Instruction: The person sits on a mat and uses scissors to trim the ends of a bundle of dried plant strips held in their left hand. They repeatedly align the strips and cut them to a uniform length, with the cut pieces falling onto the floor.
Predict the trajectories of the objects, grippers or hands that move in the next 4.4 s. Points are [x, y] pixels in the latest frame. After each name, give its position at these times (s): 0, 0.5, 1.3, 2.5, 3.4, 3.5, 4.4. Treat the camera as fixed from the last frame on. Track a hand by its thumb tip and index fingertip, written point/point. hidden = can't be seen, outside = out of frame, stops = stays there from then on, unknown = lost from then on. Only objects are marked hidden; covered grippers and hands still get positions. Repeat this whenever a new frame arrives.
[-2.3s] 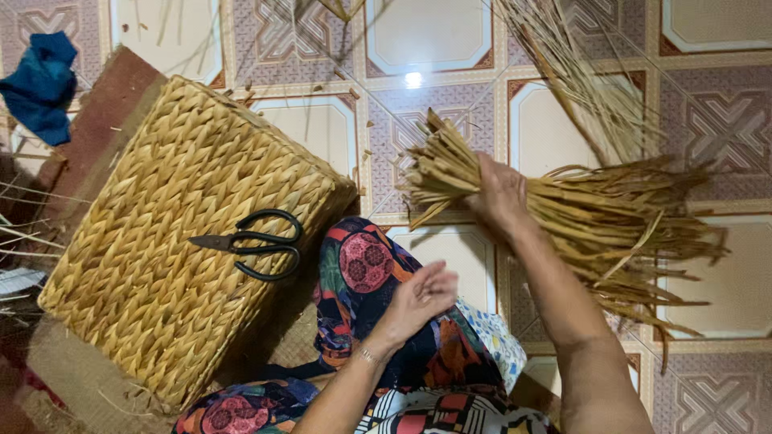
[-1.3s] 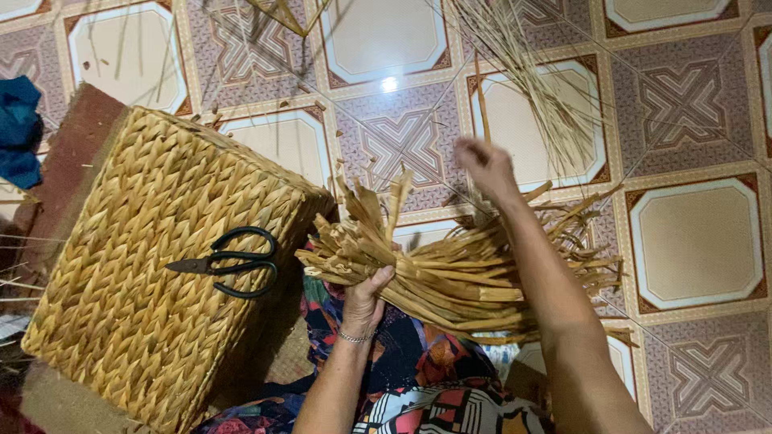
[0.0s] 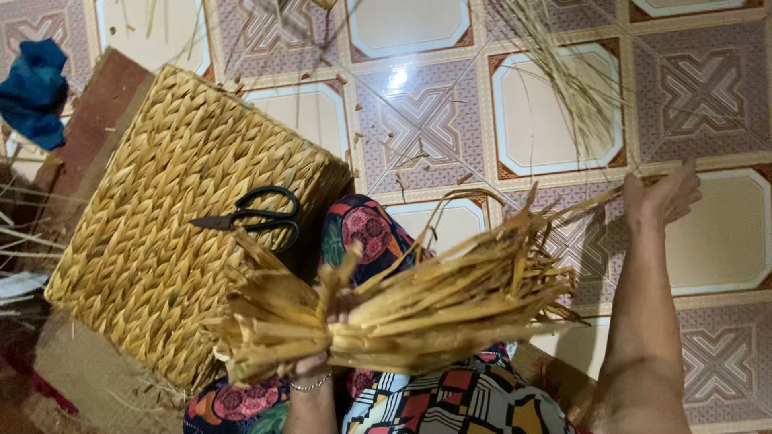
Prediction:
bundle of dried plant strips: [398, 307] [395, 332] [389, 330] [382, 345] [380, 312] [383, 308] [355, 307]
left hand: [314, 328]/[320, 291] [305, 353]/[330, 337] [284, 324]/[312, 319] [292, 363]/[313, 353] [328, 333]/[331, 289] [336, 326]/[330, 280] [343, 306]/[329, 271]
right hand: [629, 163]/[674, 149] [436, 238]/[424, 220] [403, 268]/[373, 249] [421, 272]/[429, 267] [327, 205]/[286, 172] [279, 242]/[229, 220] [222, 256]/[196, 239]

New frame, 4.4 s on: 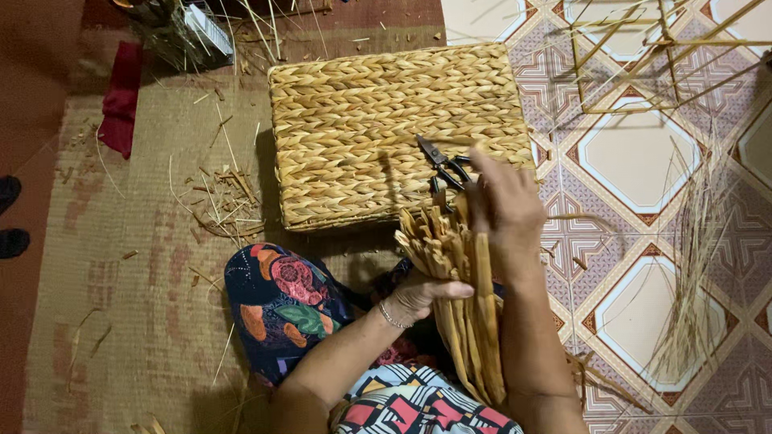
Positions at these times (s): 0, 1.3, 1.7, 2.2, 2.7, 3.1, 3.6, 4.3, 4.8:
bundle of dried plant strips: [468, 301] [479, 302] [484, 303] [509, 303] [516, 313] [511, 313] [509, 312] [502, 295] [501, 284]
left hand: [466, 291]/[475, 260] [455, 261]/[459, 240] [461, 248]/[462, 228] [449, 241]/[459, 228] [454, 244]/[455, 231] [469, 230]/[462, 204] [481, 245]/[483, 222] [467, 252]/[471, 239] [451, 248]/[458, 248]
right hand: [468, 176]/[477, 151] [502, 287]/[490, 276] [456, 293]/[451, 278] [488, 247]/[493, 240] [478, 244]/[478, 234] [481, 236]/[483, 226] [459, 247]/[467, 242] [506, 228]/[506, 218] [532, 243]/[526, 233]

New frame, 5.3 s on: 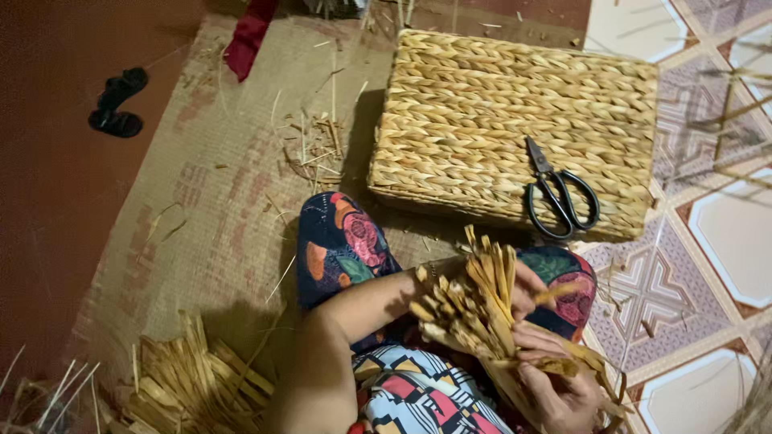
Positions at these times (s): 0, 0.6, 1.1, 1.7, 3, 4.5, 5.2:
bundle of dried plant strips: [507, 350] [500, 381] [492, 375] [501, 376] [508, 340] [532, 363] [536, 355]
black scissors: [556, 193] [556, 193] [556, 193] [556, 193] [556, 193] [552, 186] [552, 342]
left hand: [525, 308]/[541, 307] [511, 354]/[524, 352] [513, 358]/[523, 350] [507, 357]/[540, 357] [461, 283]/[467, 291] [482, 298]/[484, 297] [478, 283]/[480, 284]
right hand: [528, 365]/[526, 348] [554, 358]/[560, 355] [553, 362]/[551, 354] [567, 354]/[562, 347] [580, 344]/[591, 339] [547, 210]/[557, 189] [522, 370]/[524, 312]

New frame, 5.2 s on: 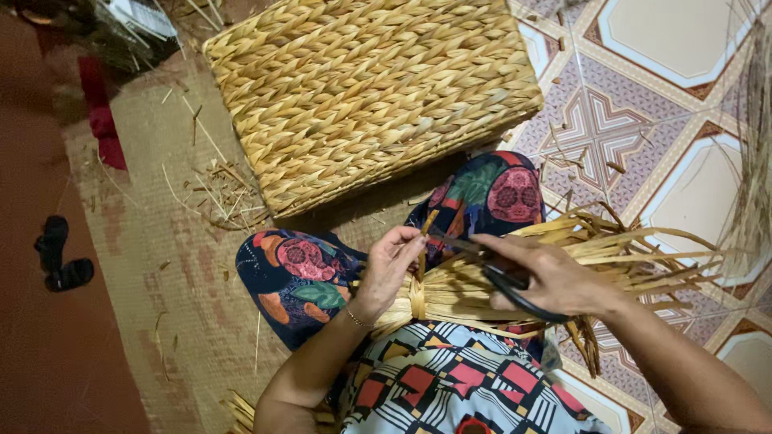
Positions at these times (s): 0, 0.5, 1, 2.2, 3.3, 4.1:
bundle of dried plant strips: [507, 277] [529, 270] [560, 264] [333, 265] [368, 253] [366, 252]
black scissors: [501, 272] [493, 270] [509, 283] [464, 317] [522, 326] [559, 285]
left hand: [421, 242]/[426, 239] [421, 239]/[425, 236] [460, 313]/[460, 240] [242, 360]/[219, 300] [464, 261]/[466, 196] [464, 221]/[461, 212]
right hand: [493, 307]/[479, 240] [477, 298]/[470, 230] [492, 284]/[486, 241] [450, 337]/[425, 301] [508, 332]/[486, 297] [543, 296]/[542, 238]

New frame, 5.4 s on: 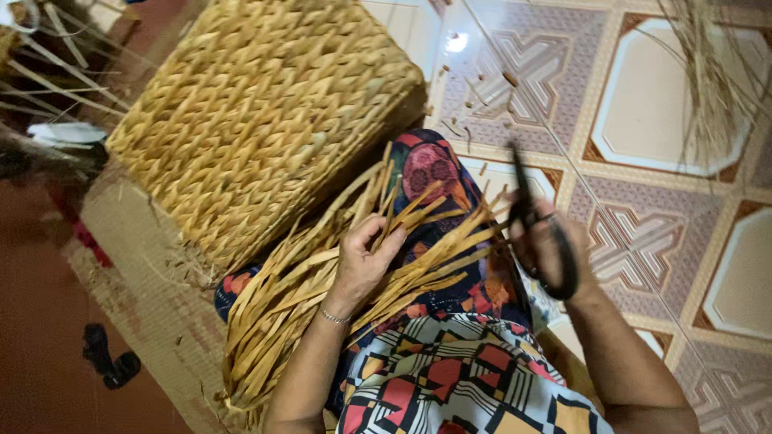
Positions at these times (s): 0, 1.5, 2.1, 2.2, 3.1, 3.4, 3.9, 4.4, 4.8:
black scissors: [537, 229] [551, 255] [545, 257] [543, 257] [550, 251] [568, 246] [577, 242] [557, 242] [581, 222]
left hand: [402, 234]/[394, 232] [432, 243]/[429, 244] [430, 242]/[428, 236] [431, 243]/[429, 237] [434, 247]/[434, 232] [436, 253]/[438, 236] [434, 254]/[435, 238] [440, 261]/[444, 247] [456, 276]/[449, 236]
right hand: [541, 224]/[516, 203] [529, 266]/[530, 205] [528, 272]/[534, 215] [520, 276]/[531, 211] [534, 257]/[524, 223] [553, 253]/[537, 205] [557, 247]/[540, 218] [533, 252]/[522, 204] [572, 217]/[555, 201]

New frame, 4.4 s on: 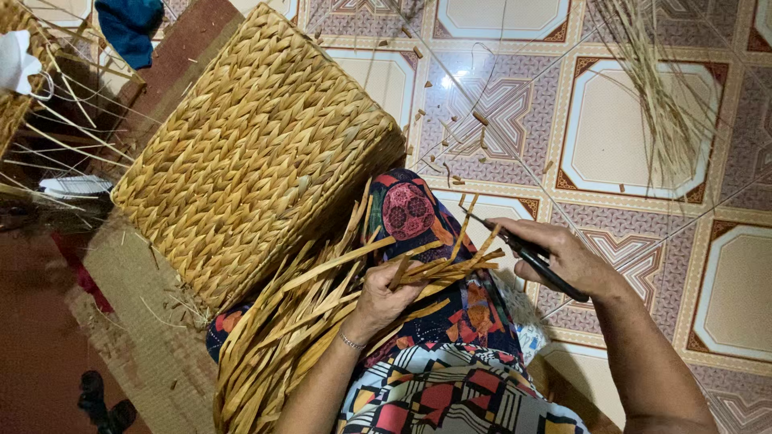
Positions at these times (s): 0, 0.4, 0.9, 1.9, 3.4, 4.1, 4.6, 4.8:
bundle of dried plant strips: [311, 311] [304, 324] [327, 319] [361, 310] [328, 361] [331, 355] stops
black scissors: [531, 256] [552, 235] [535, 234] [517, 249] [461, 299] [484, 289] [491, 291] [491, 280]
left hand: [425, 282]/[427, 268] [440, 296]/[431, 257] [274, 335]/[224, 297] [348, 279]/[356, 263] [381, 325]/[358, 285] stops
right hand: [510, 267]/[496, 222] [542, 231]/[528, 218] [525, 237]/[515, 215] [507, 253]/[497, 227] [442, 311]/[431, 262] [469, 306]/[465, 249] [470, 304]/[463, 264] [472, 289]/[470, 256]

